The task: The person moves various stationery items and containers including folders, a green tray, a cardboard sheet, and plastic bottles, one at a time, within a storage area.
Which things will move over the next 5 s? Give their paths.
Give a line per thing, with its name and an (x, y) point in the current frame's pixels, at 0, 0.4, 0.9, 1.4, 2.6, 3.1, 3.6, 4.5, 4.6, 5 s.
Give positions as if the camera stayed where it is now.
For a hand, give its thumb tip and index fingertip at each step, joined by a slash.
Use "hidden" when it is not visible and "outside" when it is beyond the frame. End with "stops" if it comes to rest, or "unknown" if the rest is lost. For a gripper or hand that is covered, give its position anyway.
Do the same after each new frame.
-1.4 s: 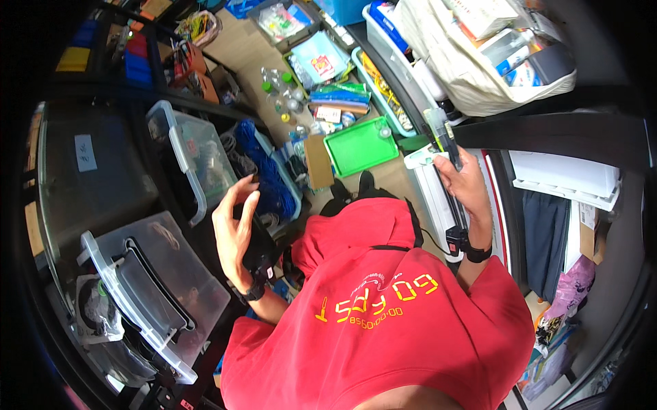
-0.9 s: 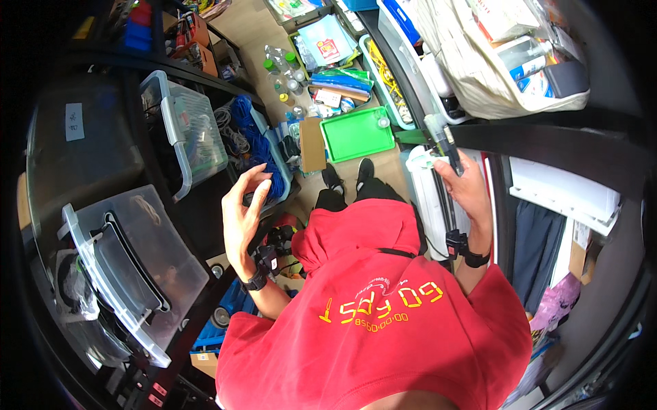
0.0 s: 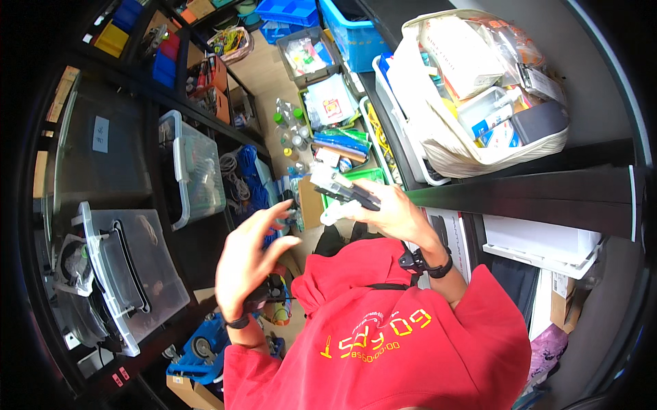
bunch of pens and highlighter: (344, 189) (335, 158) (362, 35) (343, 47) (520, 196) (518, 145) (354, 67) (437, 297) (442, 311) (469, 355)
light green plastic clip: (339, 211) (325, 179) (249, 120) (259, 181) (117, 290) (74, 100) (152, 36) (278, 202) (282, 203) (287, 198)
left hand: (298, 242)/(288, 205) (319, 189)/(318, 175) (246, 129)/(252, 131) (261, 186)/(264, 186) (120, 291)/(135, 262) (66, 121)/(92, 97) (148, 43)/(167, 42) (281, 207)/(282, 208) (285, 207)/(286, 208) (288, 202)/(285, 203)
right hand: (348, 213)/(352, 187) (332, 183)/(343, 151) (356, 46)/(368, 48) (346, 57)/(357, 56) (494, 217)/(504, 203) (495, 181)/(510, 152) (382, 101)/(391, 74) (428, 304)/(432, 308) (432, 317)/(435, 318) (455, 366)/(453, 371)

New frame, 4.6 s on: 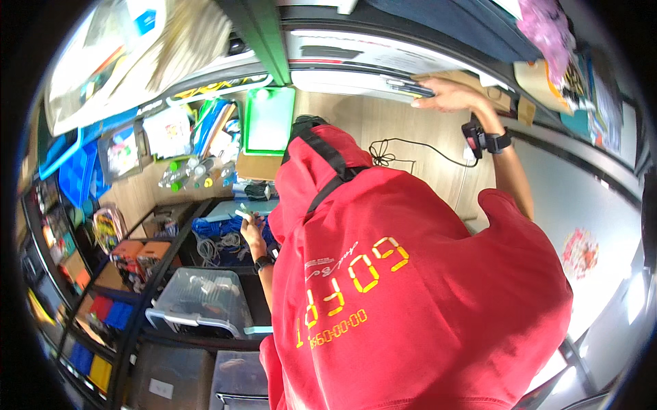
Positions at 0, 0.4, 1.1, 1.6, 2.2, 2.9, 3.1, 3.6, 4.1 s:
bunch of pens and highlighter: (411, 88) (487, 89) (418, 174) (411, 170) (439, 141) (458, 130) (432, 141) (399, 160) (371, 178)
light green plastic clip: (244, 214) (241, 208) (204, 219) hidden hidden (177, 275) (150, 281) (144, 376) hidden
left hand: (248, 213)/(252, 210) (245, 208)/(247, 209) (208, 224)/(212, 222) (225, 236)/(230, 237) (212, 258)/(220, 258) (177, 281)/(181, 273) (151, 287)/(158, 280) (138, 349)/(133, 330) (133, 354)/(128, 335)
right hand: (412, 104)/(418, 99) (490, 114)/(496, 118) (425, 183)/(430, 186) (401, 174)/(395, 176) (432, 149)/(423, 145) (451, 140)/(453, 147) (426, 150)/(429, 159) (346, 188)/(342, 188) (372, 191)/(368, 189)

